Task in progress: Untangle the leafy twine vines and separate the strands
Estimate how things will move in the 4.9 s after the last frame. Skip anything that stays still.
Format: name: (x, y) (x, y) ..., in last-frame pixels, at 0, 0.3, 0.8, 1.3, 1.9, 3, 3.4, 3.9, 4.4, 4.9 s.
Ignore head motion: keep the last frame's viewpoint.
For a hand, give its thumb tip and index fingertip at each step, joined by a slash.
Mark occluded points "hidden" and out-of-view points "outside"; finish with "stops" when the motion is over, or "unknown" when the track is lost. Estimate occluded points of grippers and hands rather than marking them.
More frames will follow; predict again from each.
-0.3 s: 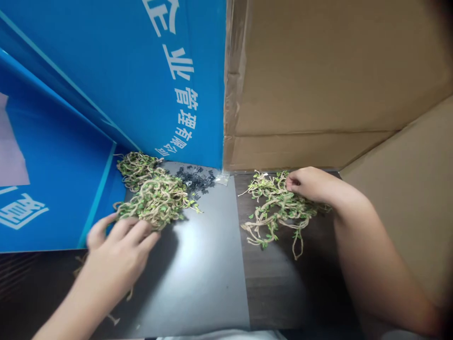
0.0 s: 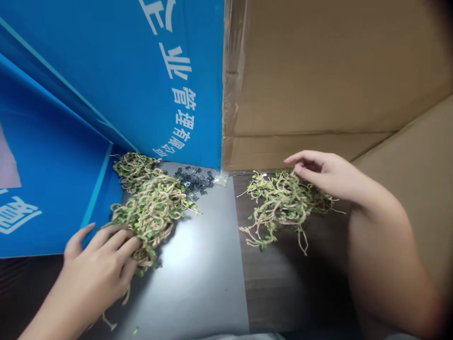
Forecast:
leafy twine vine strand: (297, 183) (293, 182) (262, 195) (235, 227) (235, 232) (239, 240) (238, 240) (239, 230) stops
right hand: (291, 169)/(285, 166) (294, 165)/(287, 158) (294, 179)/(285, 177) (238, 231)/(230, 220) (247, 237)/(243, 233) (247, 244)/(245, 246) (246, 242)/(245, 243) (243, 240)/(244, 241) (241, 237)/(239, 239) (242, 236)/(242, 242)

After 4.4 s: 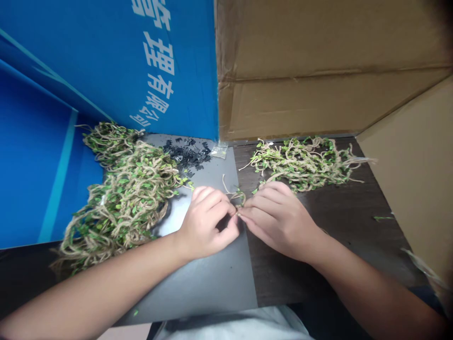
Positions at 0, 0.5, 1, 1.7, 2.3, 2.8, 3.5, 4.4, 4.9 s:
left hand: (234, 215)/(232, 218) (233, 213)/(233, 215) (236, 211)/(235, 212) (234, 210)/(233, 213) (232, 209)/(231, 213) (233, 211)/(232, 215) (236, 214)/(238, 213) (234, 205)/(232, 214) (233, 207)/(231, 213)

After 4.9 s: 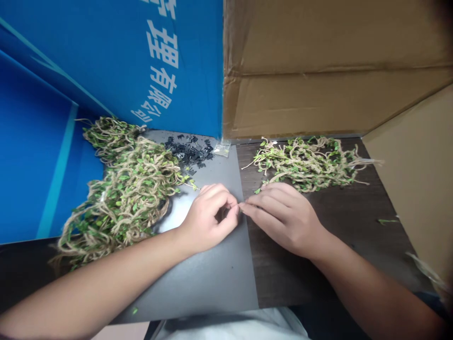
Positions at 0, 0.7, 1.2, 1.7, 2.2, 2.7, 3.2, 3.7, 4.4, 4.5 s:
leafy twine vine strand: (240, 206) (243, 206) (245, 207) (246, 207) (236, 223) (243, 199) (242, 194) (240, 194) (242, 193) (245, 193)
left hand: (235, 206)/(234, 212) (233, 202)/(231, 208) (232, 202)/(230, 208) (231, 201)/(230, 207) (225, 194)/(225, 200) (224, 193)/(222, 192) (219, 191)/(217, 200) (217, 196)/(200, 210) (220, 194)/(216, 211) (214, 193)/(215, 210)
right hand: (253, 213)/(241, 211) (255, 209)/(243, 207) (259, 205)/(243, 206) (264, 205)/(243, 209) (243, 219)/(236, 224) (248, 213)/(256, 210) (249, 213)/(255, 199) (259, 198)/(261, 192) (251, 189)/(255, 203) (260, 190)/(267, 207)

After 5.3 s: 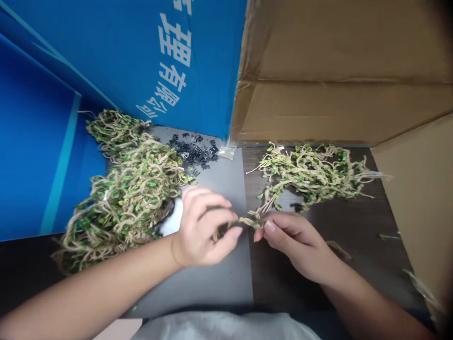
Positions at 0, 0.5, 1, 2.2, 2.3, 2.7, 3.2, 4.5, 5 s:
left hand: (236, 223)/(235, 216) (246, 232)/(246, 227) (243, 224)/(244, 223) (242, 226)/(241, 227) (242, 225)/(240, 227) (241, 223)/(240, 225) (242, 224)/(239, 226) (243, 225)/(242, 227) (239, 221)/(239, 225)
right hand: (262, 225)/(256, 244) (257, 228)/(262, 253) (255, 224)/(253, 222) (252, 225)/(250, 227) (252, 225)/(251, 227) (254, 223)/(252, 229) (254, 222)/(255, 227) (255, 228)/(253, 234) (259, 225)/(256, 229)

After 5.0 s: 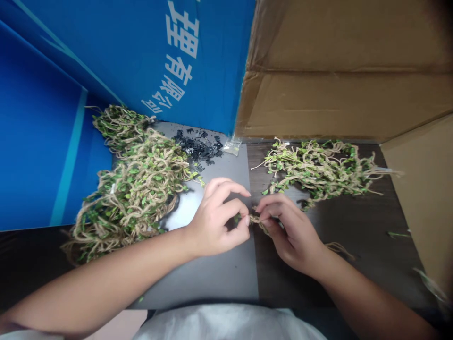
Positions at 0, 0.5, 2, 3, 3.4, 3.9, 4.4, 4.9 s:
leafy twine vine strand: (257, 221) (254, 214) (254, 223) (251, 215) (253, 214) (253, 215) (253, 209) (252, 214)

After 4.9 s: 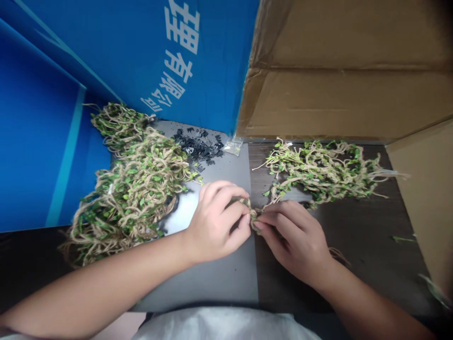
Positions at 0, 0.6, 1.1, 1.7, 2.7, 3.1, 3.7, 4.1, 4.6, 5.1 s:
leafy twine vine strand: (253, 216) (254, 217) (254, 213) (257, 218) (263, 218) (280, 221) (260, 219) (265, 214) (274, 220) (266, 220)
left hand: (245, 215)/(246, 216) (244, 215)/(244, 216) (247, 217)/(248, 217) (245, 213)/(245, 215) (242, 210)/(243, 214) (240, 210)/(241, 213) (242, 223)/(239, 224) (237, 214)/(229, 215) (217, 229)/(214, 222) (193, 222)/(177, 220)
right hand: (260, 223)/(260, 225) (261, 225)/(260, 224) (259, 221)/(258, 219) (267, 223)/(265, 222) (281, 229)/(277, 239) (313, 217)/(299, 178) (262, 232)/(256, 229) (288, 223)/(283, 222) (327, 225)/(324, 230) (314, 232)/(331, 252)

